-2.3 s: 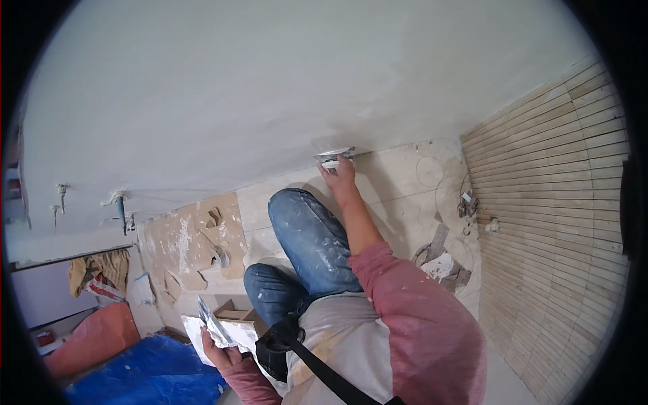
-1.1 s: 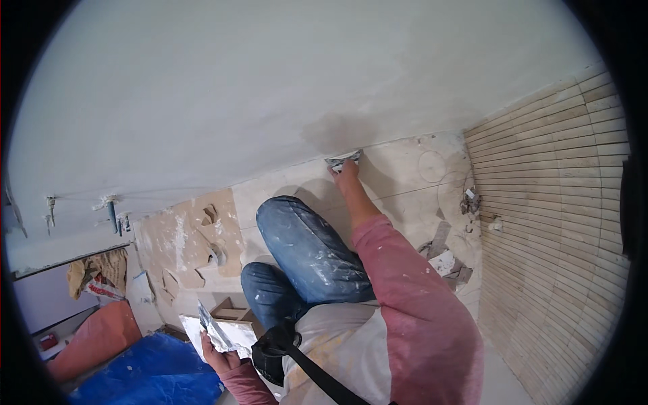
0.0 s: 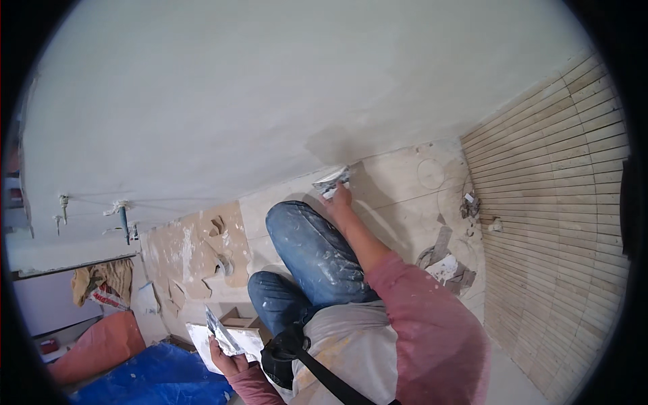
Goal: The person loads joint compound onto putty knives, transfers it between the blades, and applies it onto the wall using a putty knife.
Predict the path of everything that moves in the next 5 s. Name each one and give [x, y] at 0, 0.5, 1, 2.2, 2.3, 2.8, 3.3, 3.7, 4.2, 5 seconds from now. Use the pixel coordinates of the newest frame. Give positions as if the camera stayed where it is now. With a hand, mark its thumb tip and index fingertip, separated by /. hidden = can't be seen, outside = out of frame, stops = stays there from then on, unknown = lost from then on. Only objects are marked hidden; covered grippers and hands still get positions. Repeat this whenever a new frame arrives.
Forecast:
metal putty knife: [332, 181] [332, 173] [323, 174] [299, 172] [291, 187] [224, 312] [222, 303] [221, 335] [225, 341] [345, 182]
metal putty knife: [223, 333] [221, 333] [219, 334] [228, 323] [230, 314] [218, 308] [223, 324] [230, 329] [222, 325] [223, 331]
left hand: [213, 336]/[214, 327] [211, 337]/[214, 327] [211, 338]/[213, 327] [212, 326]/[213, 310] [213, 320]/[214, 306] [215, 319]/[213, 309] [210, 330]/[206, 318] [209, 330]/[209, 317] [209, 328]/[207, 316] [214, 340]/[214, 332]
right hand: [339, 179]/[337, 180] [332, 171]/[335, 169] [320, 172]/[324, 171] [296, 171]/[295, 170] [294, 192]/[290, 187] [258, 311]/[225, 321] [247, 292]/[222, 312] [242, 334]/[230, 343] [250, 343]/[238, 350] [352, 185]/[347, 180]

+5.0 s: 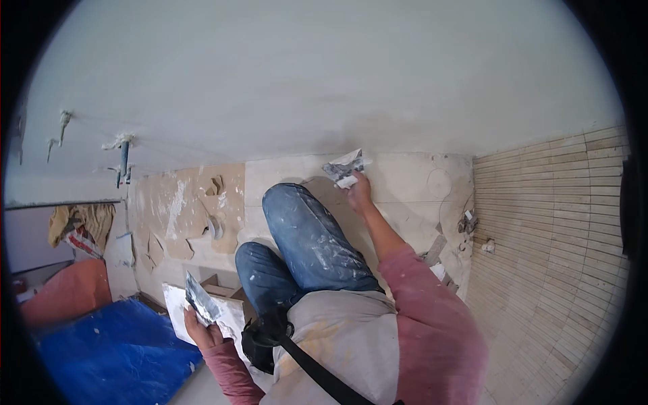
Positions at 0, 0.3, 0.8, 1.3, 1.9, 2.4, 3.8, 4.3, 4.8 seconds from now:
metal putty knife: [344, 167] [333, 164] [334, 158] [332, 153] [309, 119] [333, 167] [321, 141] [342, 163] [346, 157]
right hand: [351, 171]/[347, 166] [334, 166]/[333, 164] [335, 159]/[334, 157] [329, 149]/[330, 146] [296, 127]/[300, 118] [335, 167]/[332, 163] [316, 159]/[321, 145] [346, 159]/[346, 156] [346, 152]/[346, 151]

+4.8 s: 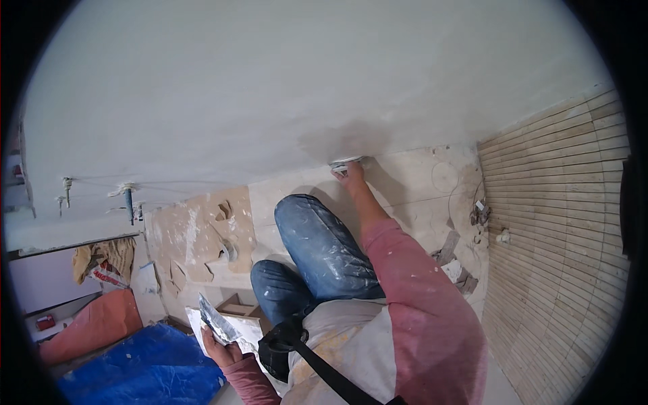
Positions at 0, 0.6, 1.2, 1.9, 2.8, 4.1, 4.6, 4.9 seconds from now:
metal putty knife: [344, 163] [295, 147] [325, 170] [288, 155] [337, 170] [330, 177] [348, 167] [356, 153]
right hand: [344, 158]/[344, 157] [293, 165]/[303, 145] [326, 170]/[329, 165] [290, 148]/[294, 144] [333, 167]/[331, 165] [334, 177]/[337, 169] [347, 158]/[347, 159] [345, 147]/[347, 144]

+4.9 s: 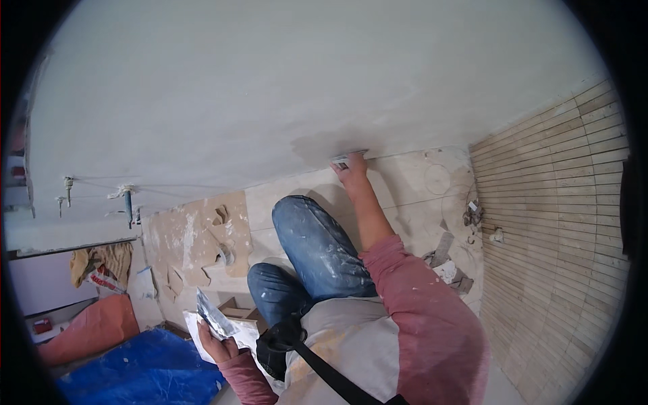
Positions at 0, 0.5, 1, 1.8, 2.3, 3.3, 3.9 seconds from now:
metal putty knife: [346, 158] [231, 225] [212, 331] [217, 305] [210, 298] [168, 273] [196, 233]
metal putty knife: [214, 316] [214, 318] [213, 345] [245, 347] [238, 342] [186, 295] [175, 262]
left hand: [202, 323]/[202, 315] [202, 324]/[201, 315] [213, 359]/[210, 351] [248, 359]/[244, 357] [240, 351]/[237, 348] [180, 307]/[179, 300] [168, 273]/[166, 264]
right hand: [335, 153]/[338, 150] [241, 239]/[234, 227] [231, 328]/[213, 331] [219, 296]/[219, 304] [210, 292]/[211, 296] [177, 255]/[167, 275] [211, 221]/[197, 241]

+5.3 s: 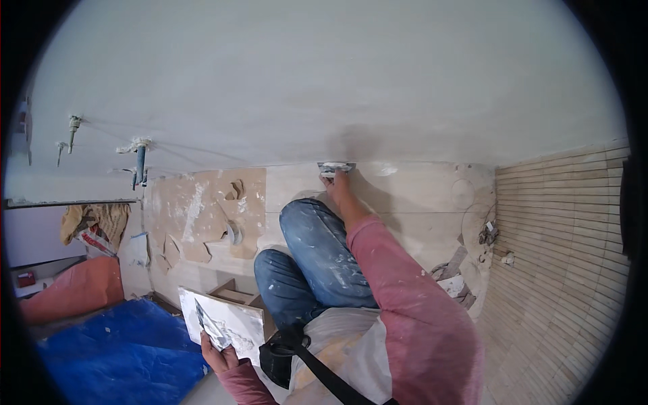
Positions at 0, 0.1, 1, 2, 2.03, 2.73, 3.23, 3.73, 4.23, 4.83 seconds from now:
metal putty knife: [335, 168] [341, 164] [314, 177] [324, 160] [321, 158] [330, 174] [326, 165] [284, 137] [341, 174] [318, 152]
right hand: [336, 167]/[334, 165] [340, 163]/[338, 161] [314, 175]/[311, 169] [312, 167]/[315, 157] [310, 164]/[314, 153] [323, 178]/[320, 173] [323, 162]/[323, 158] [277, 147]/[280, 138] [337, 171]/[335, 167] [313, 150]/[315, 142]

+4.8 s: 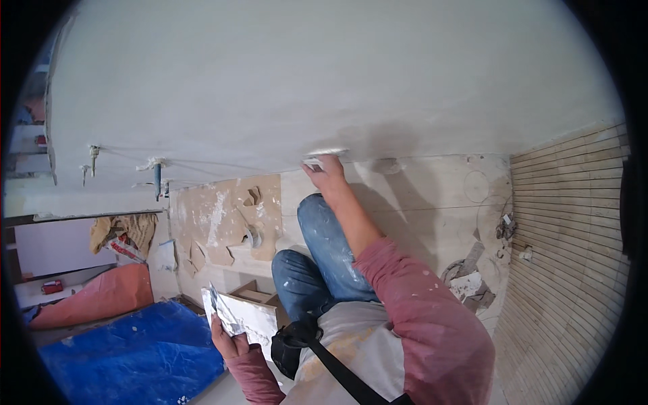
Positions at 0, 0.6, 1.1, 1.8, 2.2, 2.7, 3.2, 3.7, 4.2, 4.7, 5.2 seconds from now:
metal putty knife: [323, 156] [348, 170] [350, 166] [320, 147] [351, 171] [328, 159] [298, 155] [353, 166] [308, 137] [247, 249] [249, 229]
metal putty knife: [225, 312] [226, 314] [227, 315] [231, 303] [229, 308] [225, 314] [229, 312] [227, 312] [233, 298] [233, 244] [217, 258]
right hand: [318, 154]/[319, 146] [345, 172]/[344, 167] [351, 162]/[351, 156] [317, 161]/[317, 146] [348, 170]/[348, 168] [320, 154]/[320, 151] [294, 171]/[293, 162] [349, 164]/[348, 161] [301, 141]/[301, 134] [260, 261]/[242, 239] [282, 233]/[250, 222]

